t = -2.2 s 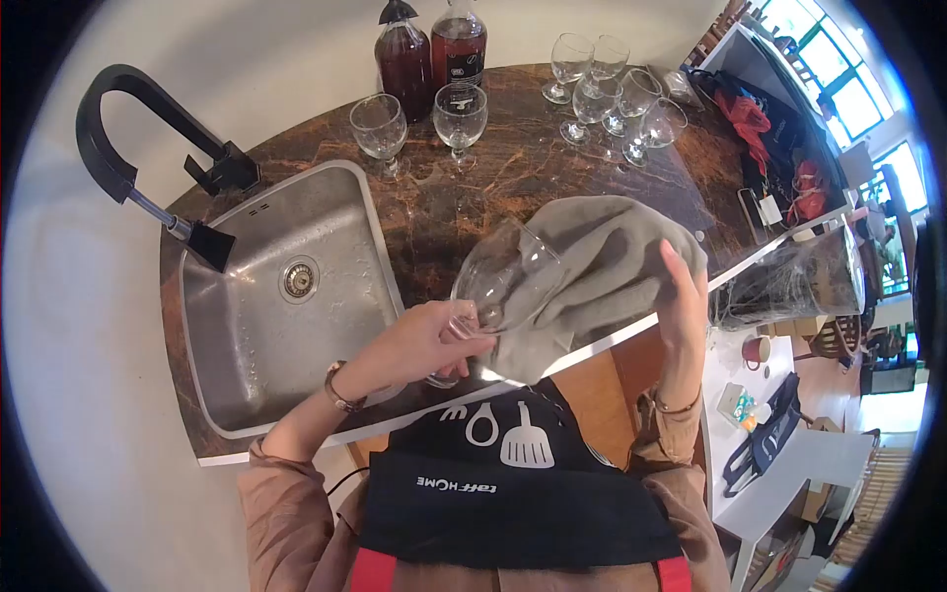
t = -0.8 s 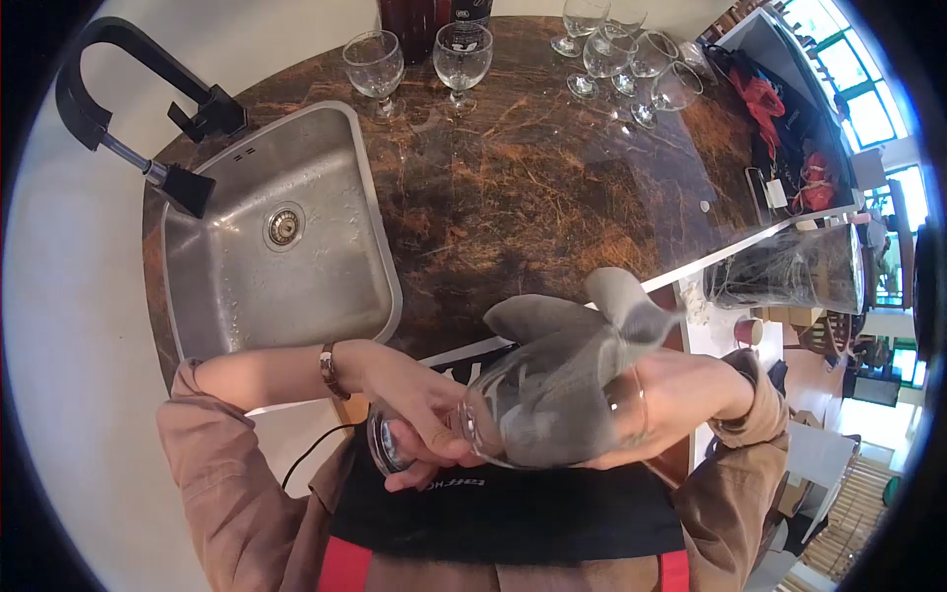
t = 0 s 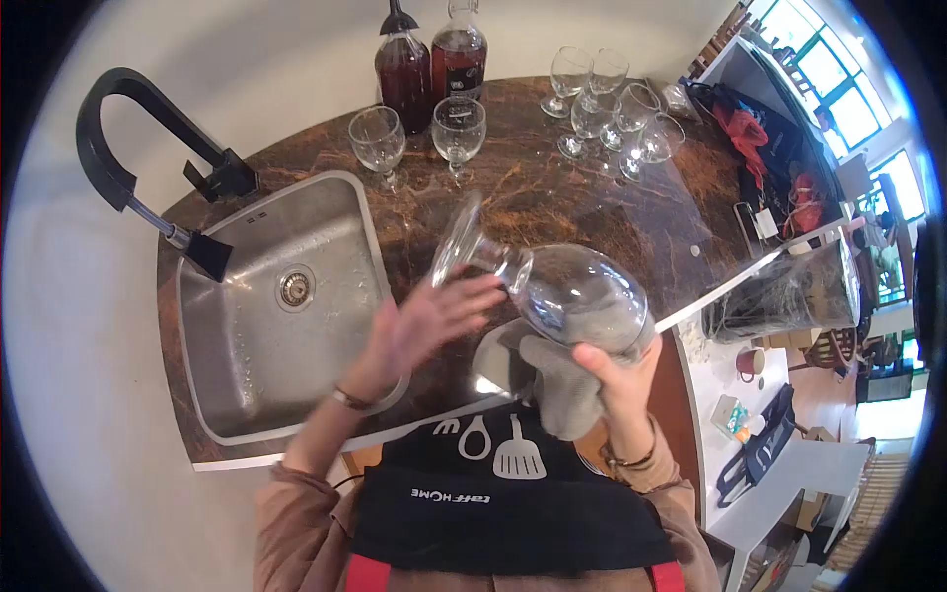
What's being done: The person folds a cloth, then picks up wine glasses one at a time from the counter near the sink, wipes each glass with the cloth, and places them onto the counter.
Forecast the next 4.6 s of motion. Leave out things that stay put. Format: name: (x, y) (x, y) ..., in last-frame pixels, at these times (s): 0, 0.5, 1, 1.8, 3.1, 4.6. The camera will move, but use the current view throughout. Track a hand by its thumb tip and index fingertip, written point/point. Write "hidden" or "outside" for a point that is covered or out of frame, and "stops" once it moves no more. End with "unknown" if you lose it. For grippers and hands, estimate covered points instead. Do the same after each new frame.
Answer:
grey cloth: (562, 373) (566, 348) (515, 418) (511, 417) (590, 344) (699, 225)
clear wine glass: (562, 289) (521, 332) (526, 348) (516, 337) (593, 299) (689, 183)
left hand: (390, 274)/(472, 248) (481, 238)/(501, 280) (501, 224)/(491, 276) (473, 214)/(472, 265) (579, 295)/(568, 326) (657, 294)/(648, 281)
right hand: (570, 349)/(579, 318) (502, 381)/(498, 345) (589, 436)/(515, 354) (619, 403)/(527, 340) (625, 271)/(584, 264) (682, 172)/(702, 171)

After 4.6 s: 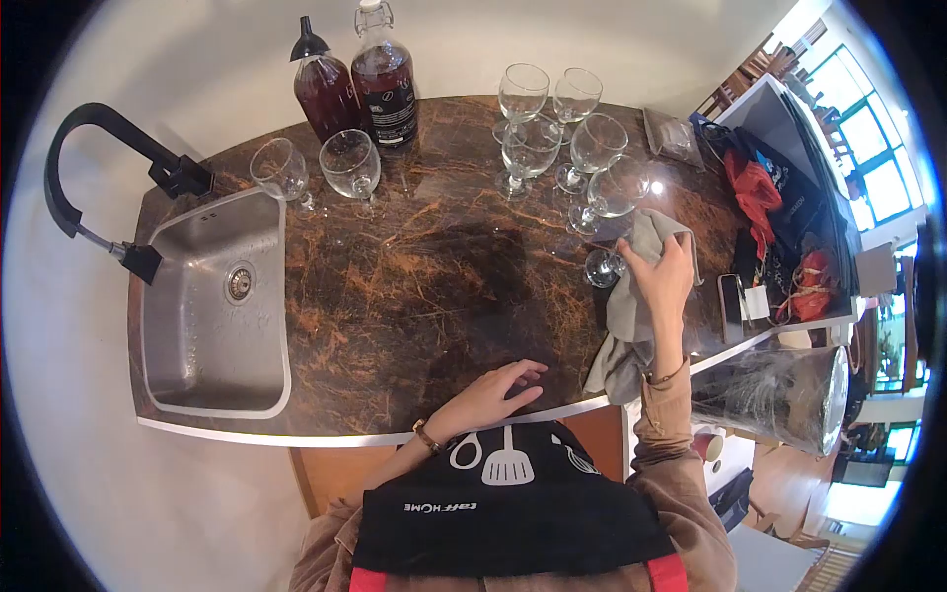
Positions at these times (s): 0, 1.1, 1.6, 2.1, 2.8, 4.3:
grey cloth: (633, 311) (710, 359) (518, 352) (502, 337) (511, 342) (510, 360)
clear wine glass: (352, 169) (352, 169) (352, 169) (352, 169) (352, 169) (486, 279)
left hand: (540, 389)/(542, 367) (547, 371)/(557, 336) (487, 287)/(493, 273) (445, 241)/(475, 247) (310, 193)/(384, 193) (491, 341)/(477, 252)
right hand: (624, 240)/(659, 241) (769, 395)/(775, 349) (612, 336)/(600, 317) (551, 366)/(538, 334) (509, 363)/(499, 327) (458, 380)/(440, 339)

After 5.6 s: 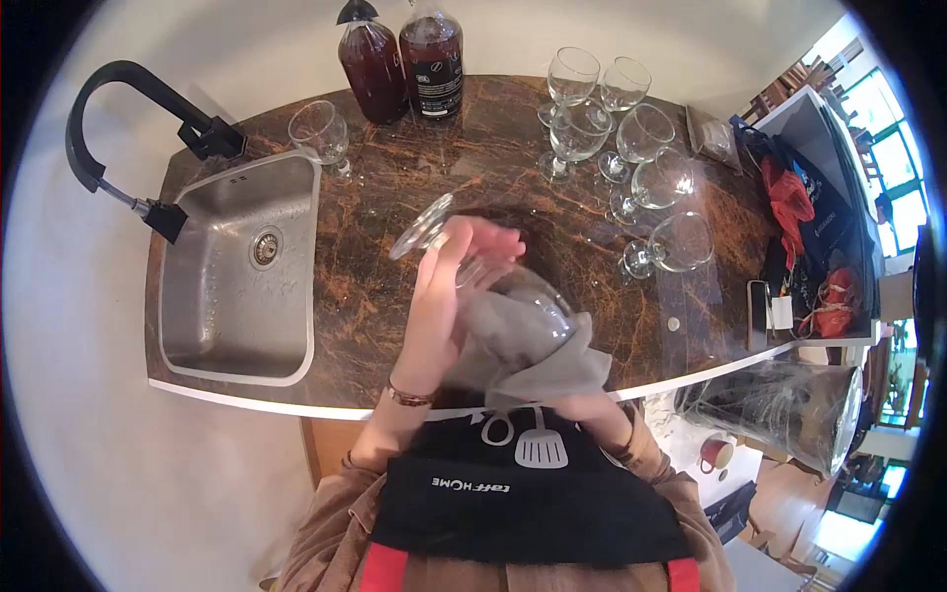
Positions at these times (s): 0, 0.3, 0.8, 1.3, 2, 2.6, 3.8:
grey cloth: (533, 355) (515, 379) (514, 381) (577, 314) (593, 307) (568, 336) (534, 377)
clear wine glass: (506, 303) (501, 316) (506, 319) (506, 316) (511, 306) (464, 277) (510, 291)
left hand: (492, 238)/(485, 252) (452, 229)/(461, 267) (462, 246)/(463, 276) (469, 233)/(471, 264) (451, 216)/(464, 248) (392, 211)/(405, 237) (462, 330)/(464, 315)
right hand: (541, 388)/(525, 338) (570, 372)/(529, 322) (548, 382)/(513, 318) (500, 378)/(481, 343) (498, 381)/(504, 317) (605, 340)/(594, 296) (593, 292)/(507, 287)

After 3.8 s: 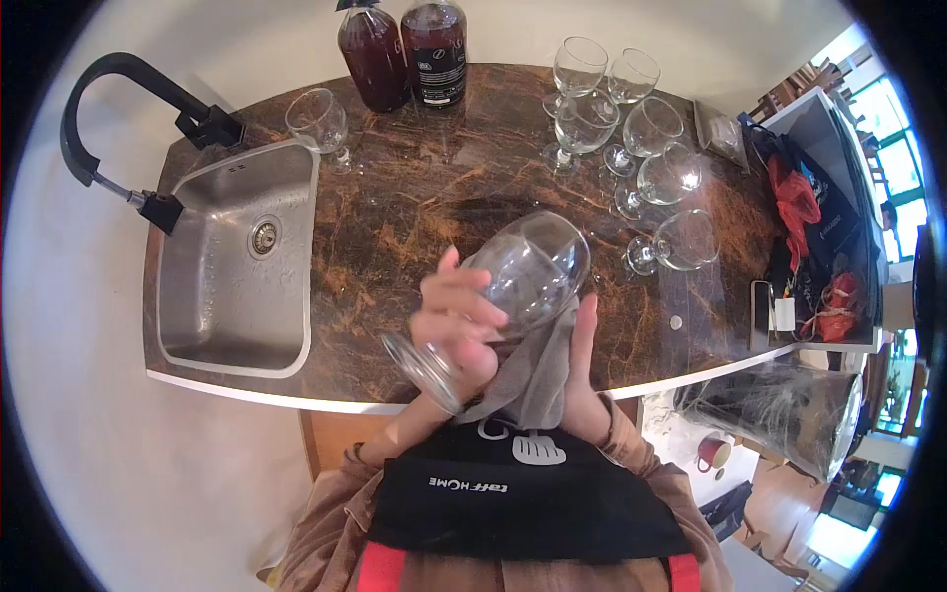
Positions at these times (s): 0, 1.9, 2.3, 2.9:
grey cloth: (533, 377) (452, 332) (466, 328) (546, 352)
clear wine glass: (511, 289) (545, 376) (556, 366) (595, 192)
left hand: (459, 332)/(461, 314) (580, 408)/(576, 345) (586, 393)/(586, 323) (621, 220)/(586, 146)
right hand: (596, 292)/(507, 283) (512, 315)/(497, 306) (520, 335)/(507, 313) (591, 326)/(576, 327)

